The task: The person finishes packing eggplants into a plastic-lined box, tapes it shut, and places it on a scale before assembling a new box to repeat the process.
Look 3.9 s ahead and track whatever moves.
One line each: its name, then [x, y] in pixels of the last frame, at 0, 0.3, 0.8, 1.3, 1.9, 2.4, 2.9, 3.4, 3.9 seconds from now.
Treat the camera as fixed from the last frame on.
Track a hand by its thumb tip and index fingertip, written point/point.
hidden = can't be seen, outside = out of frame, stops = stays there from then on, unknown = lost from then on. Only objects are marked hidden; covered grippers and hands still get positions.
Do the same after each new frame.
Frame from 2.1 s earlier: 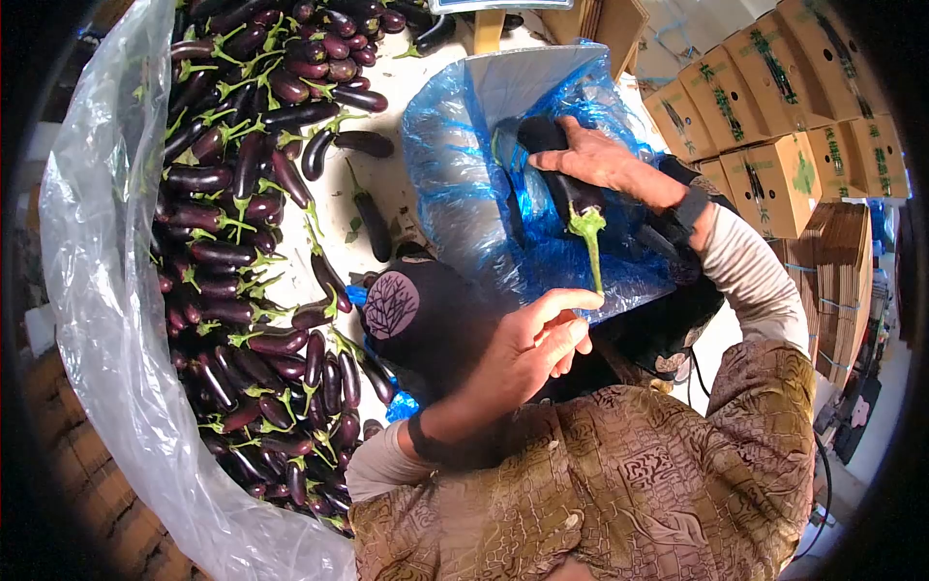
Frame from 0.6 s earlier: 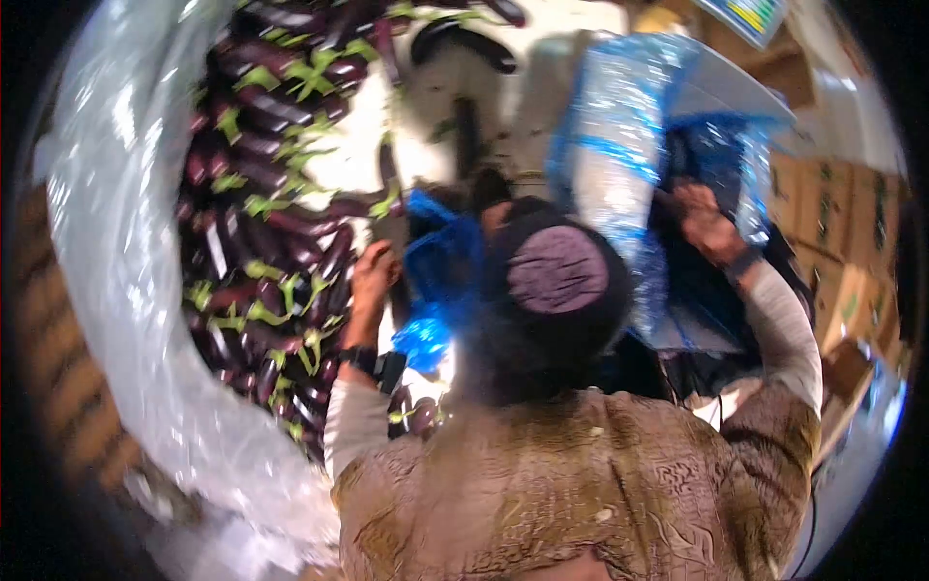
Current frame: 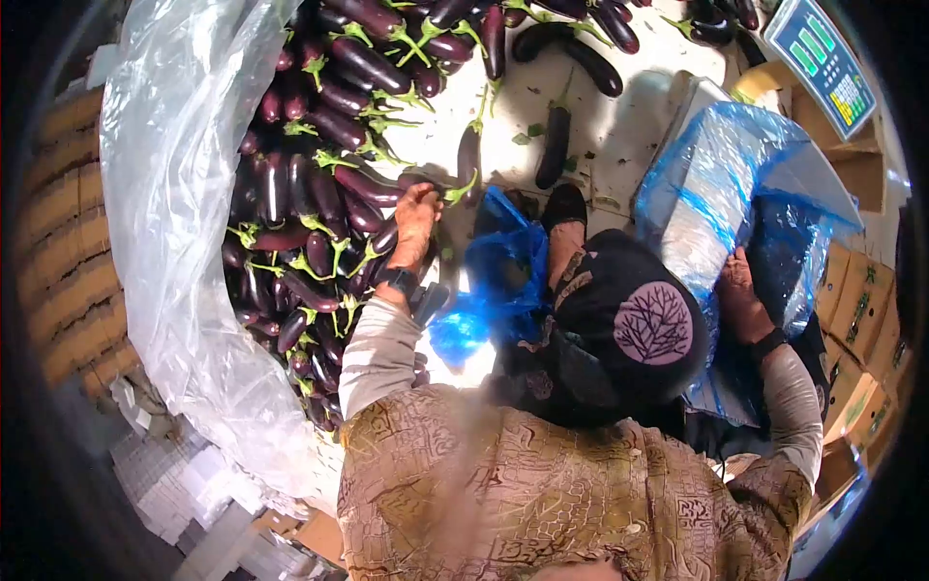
large glossy purple eggplant: [337, 126] [337, 126] [337, 123] [414, 153] [878, 350] [878, 373] [869, 394] [831, 347] [745, 241]
left hand: [435, 194]/[433, 187] [390, 161]/[381, 156] [376, 146]/[379, 151] [392, 256]/[408, 267] [713, 496]/[647, 497] [769, 418]/[767, 409] [752, 441]/[757, 428] [736, 441]/[755, 419] [738, 437]/[756, 423]
right hand: [713, 273]/[710, 254] [714, 272]/[707, 253] [733, 301]/[720, 280] [734, 279]/[732, 253] [852, 372]/[854, 259] [854, 405]/[870, 318] [854, 408]/[874, 317] [837, 325]/[820, 289] [726, 228]/[760, 209]

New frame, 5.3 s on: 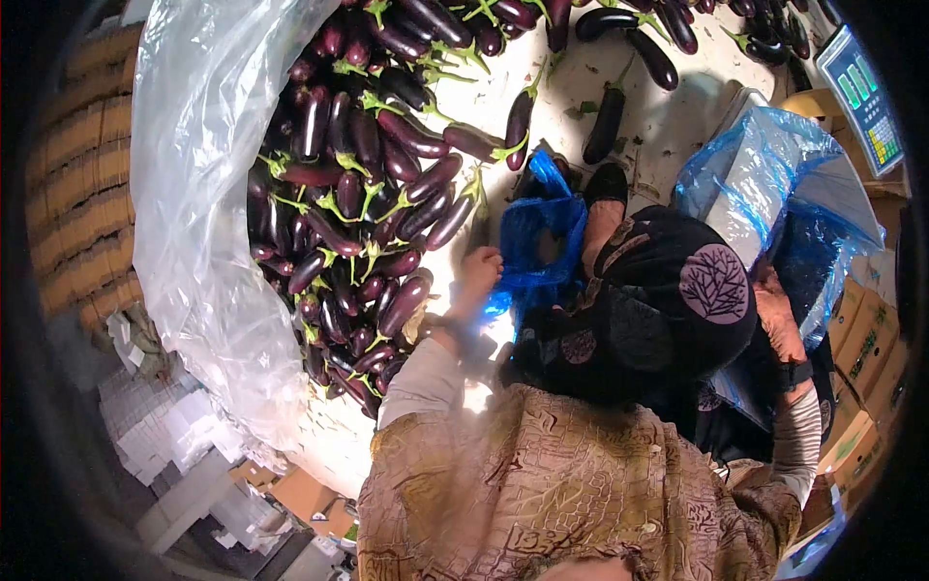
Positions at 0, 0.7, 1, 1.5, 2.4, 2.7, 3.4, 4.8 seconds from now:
slender dark eggplant: hidden hidden hidden hidden [397, 221] [517, 199] [530, 198] hidden
small blue plastic bag: [537, 240] [537, 240] [537, 240] [537, 240] [537, 240] [537, 240] [523, 278] [598, 286]
left hand: [499, 256]/[500, 252] [428, 198]/[412, 180] [426, 201]/[416, 181] [441, 200]/[426, 179] [439, 201]/[434, 181] [540, 233]/[526, 201] [531, 320]/[538, 317] [491, 13]/outside
right hand: [738, 285]/[753, 253] [751, 300]/[748, 295] [747, 318]/[740, 290] [746, 345]/[750, 308] [742, 320]/[737, 295] [738, 314]/[735, 295] [740, 315]/[739, 295] [806, 289]/[810, 261]

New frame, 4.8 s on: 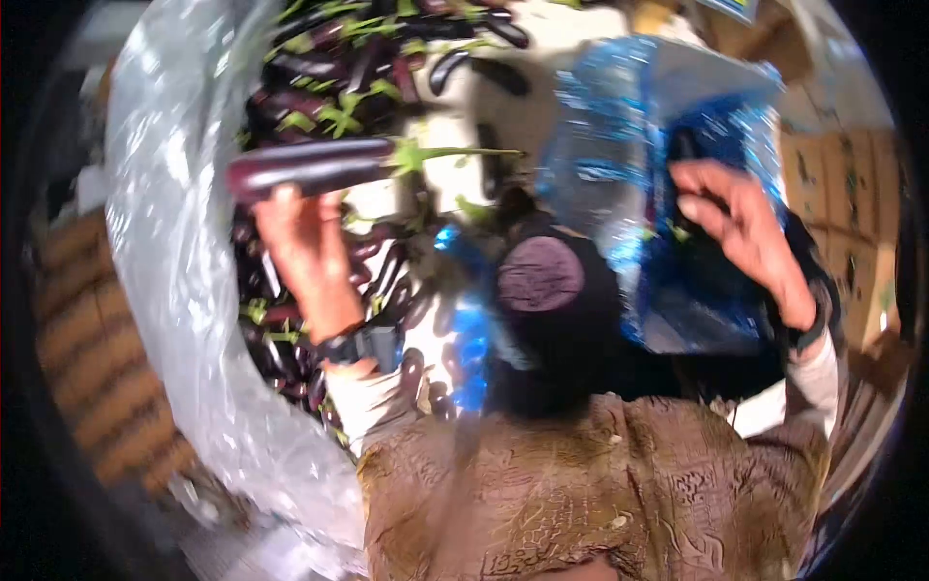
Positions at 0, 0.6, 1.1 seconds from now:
purple eggplant with long curved stem: [316, 167] [758, 162] [672, 163]
left hand: [285, 189]/[276, 166] [784, 166]/[743, 112] [612, 177]/[613, 153]
right hand: [688, 206]/[681, 174] [753, 242]/[741, 193] [667, 171]/[674, 174]

